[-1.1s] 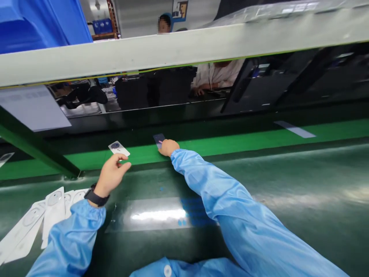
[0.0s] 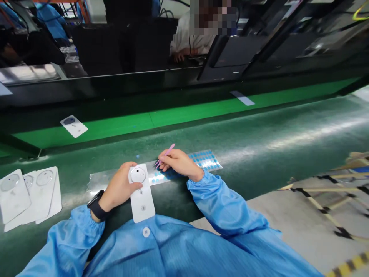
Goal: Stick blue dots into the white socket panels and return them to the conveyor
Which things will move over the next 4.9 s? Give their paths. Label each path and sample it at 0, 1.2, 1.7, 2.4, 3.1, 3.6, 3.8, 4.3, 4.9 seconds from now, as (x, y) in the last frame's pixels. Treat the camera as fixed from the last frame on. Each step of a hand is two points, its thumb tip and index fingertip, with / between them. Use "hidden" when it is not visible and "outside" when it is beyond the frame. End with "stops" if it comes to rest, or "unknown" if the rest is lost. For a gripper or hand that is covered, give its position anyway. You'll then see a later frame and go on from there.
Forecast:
pink tweezers: (165, 155) (164, 158) (156, 155) (153, 159) (153, 159) (153, 159) (153, 159) (155, 165) (154, 174)
blue dot sticker: hidden (156, 174) (144, 176) (144, 177) (143, 177) (143, 176) (144, 176) hidden hidden
left hand: (138, 184)/(136, 167) (139, 183)/(141, 170) (137, 193)/(140, 175) (137, 194)/(140, 177) (137, 193)/(141, 181) (135, 192)/(144, 182) stops
right hand: (155, 159)/(158, 161) (154, 164)/(159, 165) (144, 162)/(150, 165) (145, 165)/(147, 168) (145, 165)/(147, 168) (144, 165)/(146, 168) (144, 166)/(147, 168) (146, 170)/(148, 173) (146, 176)/(146, 180)

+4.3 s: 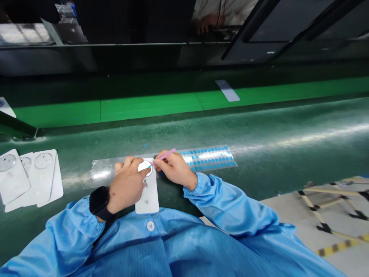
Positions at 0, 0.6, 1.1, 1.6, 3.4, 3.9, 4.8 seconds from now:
pink tweezers: (163, 156) (161, 166) (162, 167) (162, 168) (145, 86) (166, 108) (171, 154)
white socket panel: (147, 186) (147, 186) (147, 187) (147, 187) (130, 115) (126, 95) (126, 95)
white socket panel: (12, 176) (12, 176) (12, 176) (12, 176) (12, 176) (58, 178) (132, 182)
left hand: (142, 182)/(149, 172) (142, 182)/(150, 170) (143, 181)/(149, 170) (144, 181)/(149, 171) (10, 186)/outside unknown
right hand: (153, 161)/(154, 164) (153, 167)/(152, 171) (153, 168)/(153, 172) (154, 167)/(153, 171) (139, 99)/(140, 98) (157, 118)/(160, 117) (160, 161)/(163, 162)

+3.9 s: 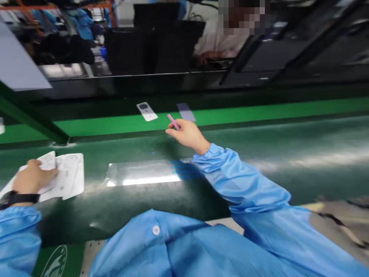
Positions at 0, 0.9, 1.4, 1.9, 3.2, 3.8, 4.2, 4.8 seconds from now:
pink tweezers: (174, 123) (179, 163) (178, 164) (167, 158) (166, 161) (166, 161) (170, 171) (168, 176)
white socket panel: (83, 176) (143, 185) (148, 189) (154, 193) stops
blue dot sticker: hidden hidden (168, 179) (156, 176) (156, 177) hidden hidden hidden
right hand: (167, 131)/(169, 131) (169, 169)/(172, 170) (168, 168)/(172, 172) (159, 163)/(161, 167) (158, 166)/(159, 169) (158, 167)/(159, 170) (160, 173)/(160, 177) (159, 176)/(159, 181)

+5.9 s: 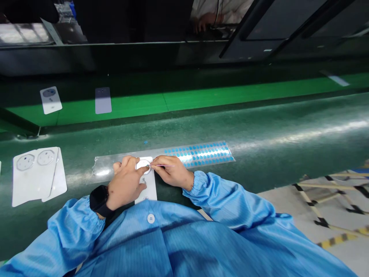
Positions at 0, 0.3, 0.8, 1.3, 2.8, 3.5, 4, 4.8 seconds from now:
pink tweezers: (160, 165) (163, 160) (145, 152) (150, 74) (173, 149) (173, 147) (159, 145) (160, 145)
white socket panel: (146, 183) (146, 183) (144, 183) (138, 97) (124, 93) stops
white socket panel: (103, 100) (103, 100) (103, 100) (74, 100) (145, 192) (145, 187) (146, 183) (147, 183)
blue dot sticker: hidden hidden hidden hidden hidden (162, 166) (150, 164) (150, 164)
left hand: (141, 184)/(148, 169) (142, 183)/(148, 168) (140, 183)/(140, 169) (92, 115)/(82, 108) (125, 183)/(115, 184) (140, 175)/(141, 161) (146, 179)/(144, 167) (145, 179)/(144, 167)
right hand: (151, 167)/(151, 169) (153, 162)/(153, 164) (148, 167)/(147, 160) (141, 88)/(143, 85) (164, 155)/(166, 157) (159, 151)/(163, 155) (150, 152)/(153, 155) (151, 152)/(153, 155)

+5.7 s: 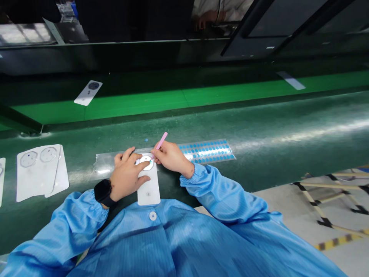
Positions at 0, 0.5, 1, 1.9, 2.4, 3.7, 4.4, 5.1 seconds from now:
pink tweezers: (160, 144) (159, 145) (163, 152) (166, 157) (164, 157) (150, 76) (67, 166) (129, 132)
white socket panel: (148, 179) (149, 179) (149, 179) (149, 179) (149, 180) (126, 93) (106, 81) (106, 81)
white socket panel: (47, 168) (47, 168) (47, 168) (47, 168) (47, 168) (47, 168) (59, 175) (86, 171)
white socket panel: (28, 174) (28, 174) (28, 174) (28, 174) (28, 174) (28, 174) (34, 179) (54, 171)
left hand: (145, 176)/(149, 164) (144, 176)/(149, 165) (145, 176)/(150, 166) (145, 176)/(151, 166) (145, 176)/(150, 166) outside (26, 181)/(6, 176) (88, 176)/(78, 168)
right hand: (151, 151)/(152, 154) (151, 152)/(153, 154) (152, 156)/(154, 160) (153, 160)/(153, 164) (153, 159)/(153, 163) (140, 91)/(143, 89) (76, 178)/(64, 166) (121, 141)/(123, 135)

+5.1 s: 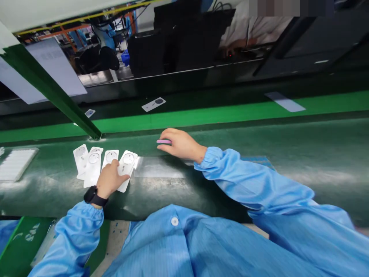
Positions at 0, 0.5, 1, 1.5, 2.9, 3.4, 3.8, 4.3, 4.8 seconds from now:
pink tweezers: (164, 142) (217, 137) (225, 140) (211, 150) (195, 155) (195, 155) (195, 155) (195, 157) (199, 158)
white socket panel: (93, 167) (93, 160) (102, 164) (171, 177) (181, 185) stops
left hand: (126, 175)/(119, 167) (113, 169)/(101, 160) (104, 163)/(100, 160) (172, 188)/(168, 182) (174, 183)/(176, 171) (174, 183)/(176, 171) (174, 183)/(176, 171) (173, 182)/(179, 172) (173, 182)/(180, 172)
right hand: (157, 148)/(158, 144) (205, 142)/(206, 143) (214, 138)/(211, 143) (200, 153)/(203, 155) (184, 158)/(187, 161) (184, 158)/(187, 161) (184, 159)/(186, 162) (184, 160)/(186, 162) (186, 161)/(188, 163)

